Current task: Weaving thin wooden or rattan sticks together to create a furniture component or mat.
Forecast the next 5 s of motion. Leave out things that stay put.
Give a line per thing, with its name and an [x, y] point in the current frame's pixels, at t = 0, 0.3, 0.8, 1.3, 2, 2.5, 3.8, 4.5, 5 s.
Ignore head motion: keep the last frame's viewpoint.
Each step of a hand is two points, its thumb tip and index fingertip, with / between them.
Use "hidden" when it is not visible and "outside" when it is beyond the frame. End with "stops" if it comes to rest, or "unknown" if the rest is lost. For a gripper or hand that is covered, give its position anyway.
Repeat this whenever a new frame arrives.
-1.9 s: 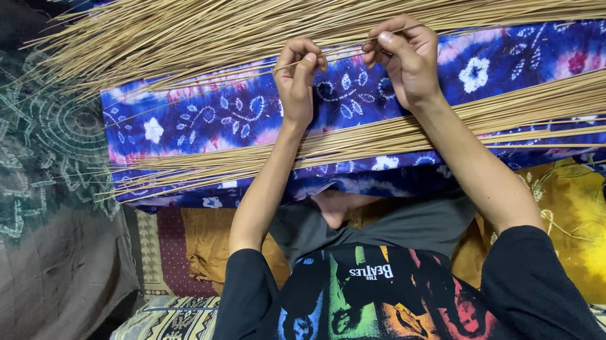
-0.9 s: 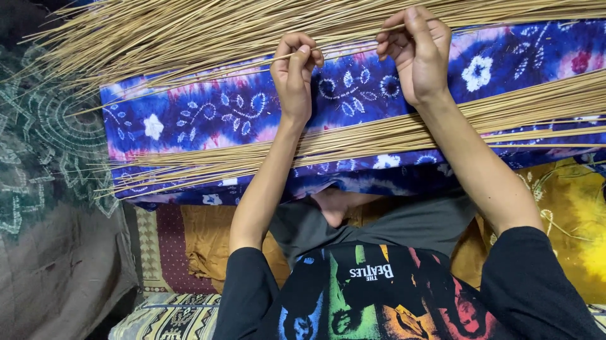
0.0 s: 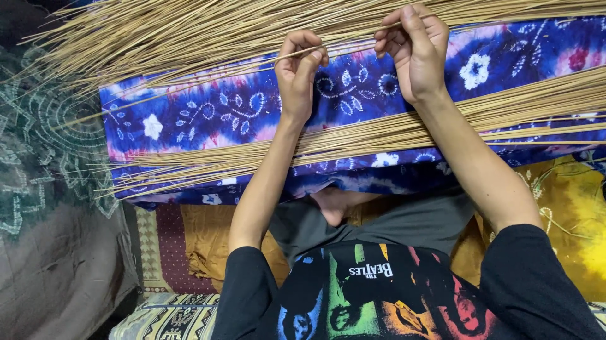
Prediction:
thin rattan stick: [256, 66] [256, 62] [251, 57] [246, 62] [246, 68] [238, 67] [236, 77] [231, 81] [225, 88]
left hand: [321, 56]/[317, 43] [320, 51]/[320, 37] [303, 48]/[303, 40] [299, 50]/[300, 42] [321, 54]/[321, 48] [316, 51]/[317, 43] [310, 52]/[312, 44] [320, 52]/[323, 42] [331, 55]/[334, 46]
right hand: [407, 12]/[389, 23] [412, 9]/[394, 18] [396, 19]/[387, 21] [395, 18]/[390, 15] [364, 45]/[362, 38] [376, 35]/[371, 29] [417, 6]/[407, 8] [375, 31]/[362, 29] [358, 48]/[357, 41]

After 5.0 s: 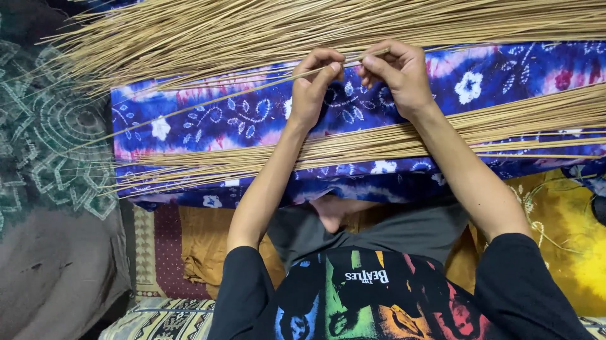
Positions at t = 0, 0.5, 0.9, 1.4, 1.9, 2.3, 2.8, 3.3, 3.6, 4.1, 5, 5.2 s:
thin rattan stick: [237, 94] [239, 92] [239, 94] [244, 94] [249, 91] [249, 89] [246, 91] [241, 93] [242, 94] [242, 95] [252, 88] [259, 82]
left hand: [339, 68]/[342, 60] [331, 65]/[334, 56] [341, 69]/[345, 61] [345, 69]/[348, 61] [345, 71]/[350, 64] [342, 68]/[345, 61] [343, 64]/[349, 62] [340, 61]/[346, 59] [343, 64]/[347, 58] [347, 69]/[348, 60] [331, 60]/[335, 55] [328, 62]/[331, 55]
right hand: [364, 63]/[363, 56] [379, 48]/[367, 47] [382, 45]/[378, 56] [368, 66]/[367, 67] [361, 72]/[357, 69] [362, 71]/[354, 79] [370, 64]/[360, 59] [378, 57]/[367, 56] [384, 55]/[370, 57] [375, 61]/[368, 54] [422, 31]/[424, 23] [393, 47]/[390, 40]

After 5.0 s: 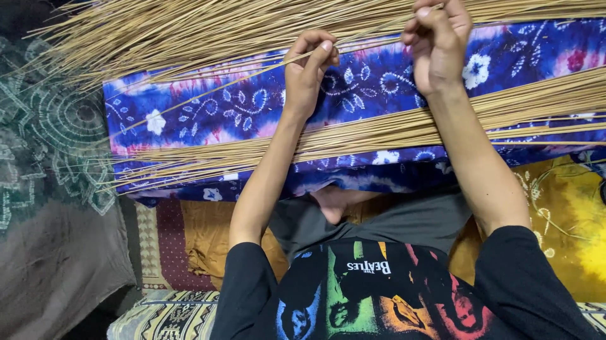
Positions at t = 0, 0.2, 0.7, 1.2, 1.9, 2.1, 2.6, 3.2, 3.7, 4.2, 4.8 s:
thin rattan stick: [246, 77] [253, 71] [245, 78] [241, 86] [235, 90] [234, 93] [234, 88] [226, 107] [221, 102] [239, 61] [235, 57]
left hand: [328, 46]/[332, 40] [325, 48]/[328, 41] [336, 53]/[339, 46] [338, 56]/[340, 47] [343, 57]/[344, 48] [343, 57]/[344, 48] [343, 54]/[345, 44] [349, 57]/[349, 47] [344, 55]/[347, 45] [319, 38]/[325, 28] [316, 36]/[324, 29]
right hand: [424, 12]/[426, 3] [393, 30]/[390, 22] [378, 41]/[361, 39] [387, 36]/[384, 30] [386, 37]/[384, 31] [382, 37]/[381, 36] [381, 32]/[386, 33] [379, 38]/[383, 38] outside outside [391, 21]/[391, 16]

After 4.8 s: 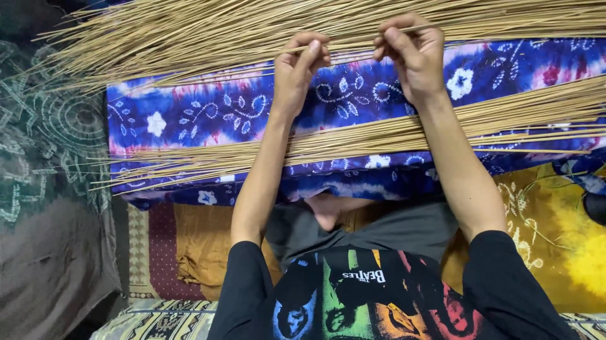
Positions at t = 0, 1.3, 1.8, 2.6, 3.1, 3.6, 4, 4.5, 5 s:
thin rattan stick: [241, 61] [303, 149] [321, 122] hidden hidden hidden hidden hidden hidden
small bundle of rattan sticks: [358, 140] [358, 140] [358, 140] [369, 168] [358, 143] [356, 129] [364, 128] [363, 137] [363, 137]
left hand: [318, 45]/[325, 39] [226, 159]/[233, 148] [344, 147]/[334, 110] [315, 168]/[311, 169] [309, 149]/[310, 137] [304, 139]/[307, 125] [318, 147]/[317, 119] [309, 140]/[305, 123] [297, 137]/[295, 126]
right hand: [386, 33]/[386, 28] [453, 123]/[446, 121] [423, 143]/[441, 110] [433, 160]/[429, 152] [439, 139]/[436, 127] [436, 127]/[438, 109] [418, 137]/[422, 94] [441, 62]/[442, 59] [453, 5]/[455, 9]

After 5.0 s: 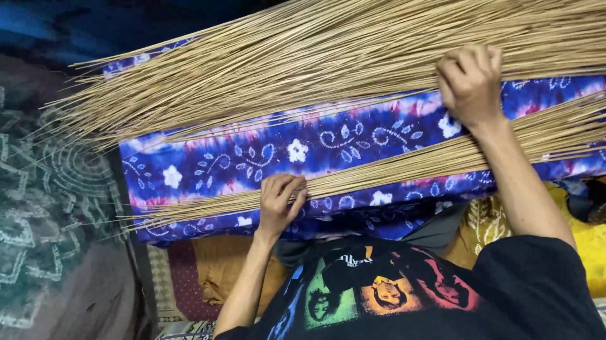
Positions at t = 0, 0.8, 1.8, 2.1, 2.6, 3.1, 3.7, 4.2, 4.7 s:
thin rattan stick: hidden [226, 169] [222, 139] [235, 171] [232, 163] [223, 154] [223, 162] stops
left hand: [306, 189]/[304, 179] [304, 146]/[315, 142] [346, 133]/[351, 125] [342, 142]/[347, 140] [327, 141]/[332, 141] [329, 138]/[333, 136] [330, 136]/[332, 129] [332, 135]/[335, 130] [327, 135]/[330, 129]
right hand: [437, 62]/[439, 64] [393, 136]/[392, 134] [425, 121]/[414, 121] [381, 130]/[374, 129] [377, 129]/[371, 123] [383, 129]/[375, 125] [381, 127]/[401, 97] [370, 129]/[370, 128] [391, 118]/[382, 121]

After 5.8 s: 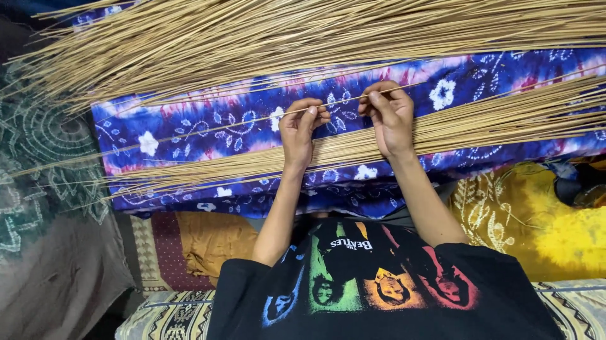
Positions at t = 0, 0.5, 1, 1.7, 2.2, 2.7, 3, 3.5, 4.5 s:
thin rattan stick: [208, 130] [222, 127] [251, 118] [272, 117] [304, 110] [338, 107] [354, 103] [360, 104] [362, 99]
left hand: [314, 106]/[318, 101] [312, 108]/[316, 102] [306, 106]/[312, 101] [317, 109]/[322, 102] [313, 106]/[319, 101] [323, 107]/[327, 104] [317, 107]/[321, 103] [326, 110]/[331, 106] [296, 107]/[302, 104]
right hand: [374, 94]/[370, 91] [372, 94]/[369, 92] [381, 90]/[377, 88] [369, 96]/[367, 94] [380, 92]/[380, 89] [364, 101]/[366, 97] [370, 99]/[370, 95] [362, 101]/[363, 96] [374, 93]/[374, 92]

